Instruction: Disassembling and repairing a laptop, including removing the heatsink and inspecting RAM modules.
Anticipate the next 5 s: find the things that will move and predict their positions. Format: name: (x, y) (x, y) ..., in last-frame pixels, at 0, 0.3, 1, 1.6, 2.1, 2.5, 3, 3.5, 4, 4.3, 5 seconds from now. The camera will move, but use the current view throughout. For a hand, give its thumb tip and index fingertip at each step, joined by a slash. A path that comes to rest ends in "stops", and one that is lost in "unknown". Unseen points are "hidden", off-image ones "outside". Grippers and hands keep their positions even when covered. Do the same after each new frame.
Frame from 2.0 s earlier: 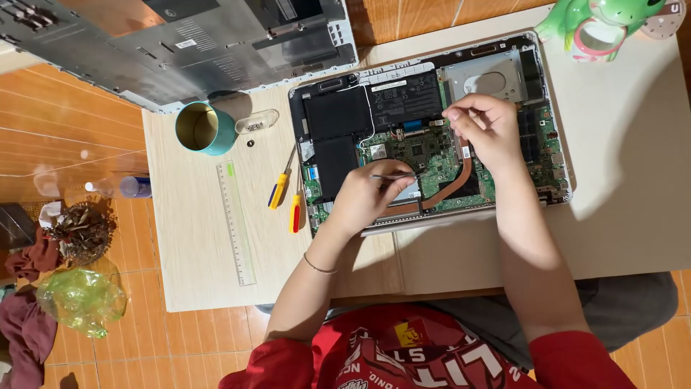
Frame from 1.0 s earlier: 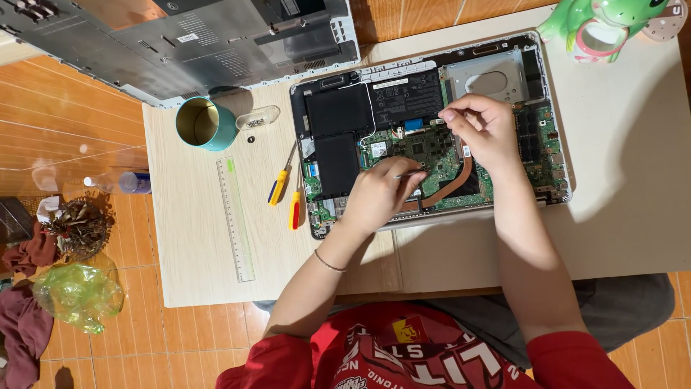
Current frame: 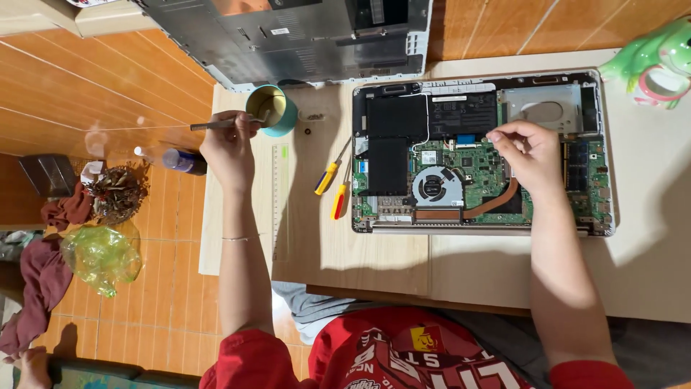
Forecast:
curved metal tweezers: (225, 124) (230, 124) (309, 165) (307, 174) stops
red and yellow screwdriver: (342, 190) (342, 190) (342, 190) (342, 190) (342, 190) (342, 190) (342, 190) (327, 184) (320, 192) (322, 195) (321, 199)
black and yellow screwdriver: (333, 169) (333, 169) (333, 169) (333, 169) (333, 169) (333, 169) (333, 169) (322, 181) (313, 183) stops
left hand: (245, 112)/(245, 116) (244, 114)/(242, 114) (305, 193)/(315, 174) (413, 234)/(405, 217) (313, 197)/(308, 186) (312, 197)/(308, 187) (311, 194)/(304, 182) (326, 204)/(326, 184) (319, 206)/(315, 186) (323, 204)/(311, 189) (324, 204)/(315, 196)
right hand: (493, 137)/(492, 134) (491, 140)/(490, 136) (483, 149)/(485, 146) (477, 173)/(474, 163) (564, 135)/(566, 124) (587, 149)/(626, 129) (590, 148)/(615, 129) (584, 145)/(613, 130) (567, 151)/(592, 140) (571, 153)/(590, 145) (568, 144)/(592, 133)

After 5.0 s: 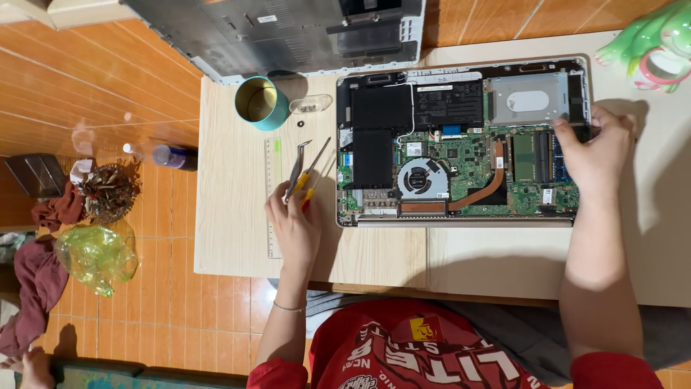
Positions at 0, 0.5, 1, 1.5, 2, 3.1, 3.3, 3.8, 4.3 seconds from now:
red and yellow screwdriver: (309, 193) (396, 173) (465, 151) hidden hidden hidden hidden hidden hidden
left hand: (312, 199)/(303, 191) (382, 180)/(387, 165) (446, 165)/(454, 159) (500, 182)/(504, 174) (532, 191)/(537, 171) (513, 163)/(507, 170) (514, 169)/(513, 166) (518, 166)/(517, 155) (512, 166)/(510, 163)
right hand: (559, 128)/(583, 116) (504, 144)/(550, 101) (486, 157)/(531, 97) (507, 142)/(529, 108) (516, 139)/(526, 101) (585, 106)/(577, 99) (568, 109)/(569, 102) (534, 143)/(526, 116) (506, 157)/(508, 139)

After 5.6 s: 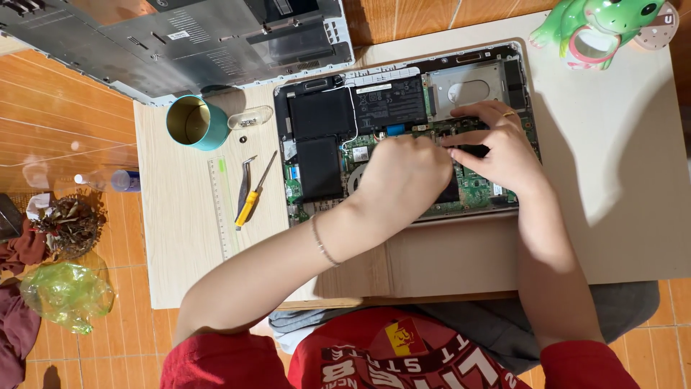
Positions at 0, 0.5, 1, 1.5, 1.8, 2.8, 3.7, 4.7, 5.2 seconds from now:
curved metal tweezers: (244, 188) (244, 188) (246, 186) (238, 160) (421, 165) (405, 163) (401, 159) (199, 178) (241, 177)
red and yellow screwdriver: hidden (252, 207) (264, 216) stops
left hand: (419, 165)/(419, 168) (260, 206)/(253, 203) (243, 191)/(240, 188) (251, 162)/(245, 155) (422, 171)/(424, 158) (425, 166)/(422, 153) (420, 161)/(418, 152) (204, 170)/(205, 162) (247, 206)/(244, 178)
right hand: (453, 156)/(446, 144) (451, 149)/(448, 137) (455, 138)/(454, 130) (456, 143)/(456, 128) (440, 181)/(434, 152) (482, 115)/(473, 114) (472, 122)/(469, 120) (450, 141)/(448, 133) (449, 141)/(447, 135)

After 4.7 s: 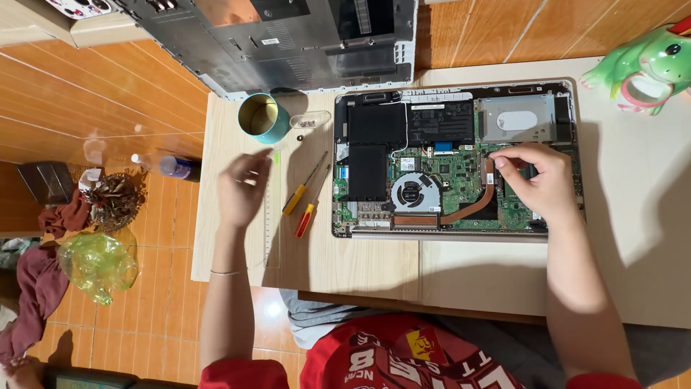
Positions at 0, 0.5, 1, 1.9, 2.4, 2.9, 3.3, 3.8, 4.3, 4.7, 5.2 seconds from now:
curved metal tweezers: (259, 164) (294, 169) (288, 173) stops
red and yellow screwdriver: (310, 210) (310, 210) (311, 204) (442, 148) hidden hidden hidden hidden hidden hidden hidden
left hand: (263, 158)/(265, 151) (294, 197)/(296, 171) (312, 214)/(310, 194) (434, 151)/(435, 144) (453, 141)/(454, 141) (497, 155)/(500, 143) (530, 143)/(525, 142) (510, 139)/(510, 135) (502, 149)/(516, 129) (514, 146)/(514, 138) (517, 137)/(512, 138)
right hand: (498, 160)/(497, 153) (497, 161)/(496, 154) (504, 154)/(503, 148) (483, 176)/(490, 153) (484, 175)/(486, 154) (491, 182)/(498, 159) stops

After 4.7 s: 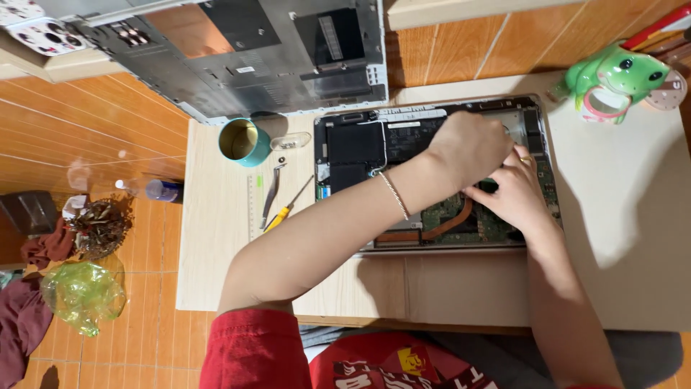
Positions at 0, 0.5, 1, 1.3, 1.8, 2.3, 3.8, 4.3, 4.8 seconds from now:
curved metal tweezers: (271, 196) (271, 196) (271, 196) (271, 196) (271, 196) (271, 196) (271, 196) (271, 193) (327, 180)
left hand: (481, 164)/(482, 156) (484, 155)/(481, 155) (482, 163)/(481, 164) (484, 159)/(484, 155) (478, 161)/(476, 160) (474, 165)/(480, 159) (294, 241)/(288, 239) (275, 203)/(262, 197) (323, 195)/(320, 187)
right hand: (465, 191)/(473, 168) (468, 194)/(475, 168) (467, 196)/(475, 173) (467, 195)/(474, 172) (468, 196)/(473, 173) (468, 196)/(472, 172) (465, 181)/(460, 170) (465, 181)/(462, 168) (471, 169)/(477, 154)

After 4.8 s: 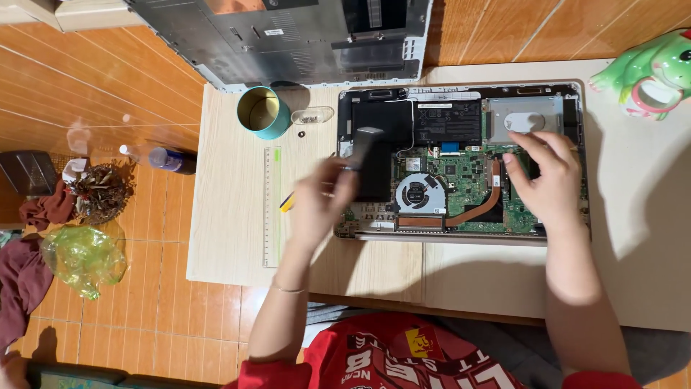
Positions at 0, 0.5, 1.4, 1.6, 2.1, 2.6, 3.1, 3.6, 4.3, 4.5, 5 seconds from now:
curved metal tweezers: (356, 158) (478, 177) (472, 152) (475, 150) (471, 142) (460, 133) (350, 117) (217, 122) (309, 168) stops
left hand: (349, 173)/(347, 165) (485, 198)/(505, 176) (482, 162)/(474, 151) (485, 158)/(478, 150) (486, 153)/(476, 149) (479, 145)/(473, 142) (362, 118)/(367, 116) (233, 116)/(231, 118) (298, 184)/(310, 164) (295, 184)/(312, 166) (310, 200)/(306, 188)
right hand: (506, 155)/(515, 139) (491, 177)/(498, 171) (522, 155)/(527, 146) (520, 155)/(524, 147) (517, 157)/(521, 148) (517, 158)/(521, 148) (518, 157)/(521, 149) (515, 158)/(518, 151) stops

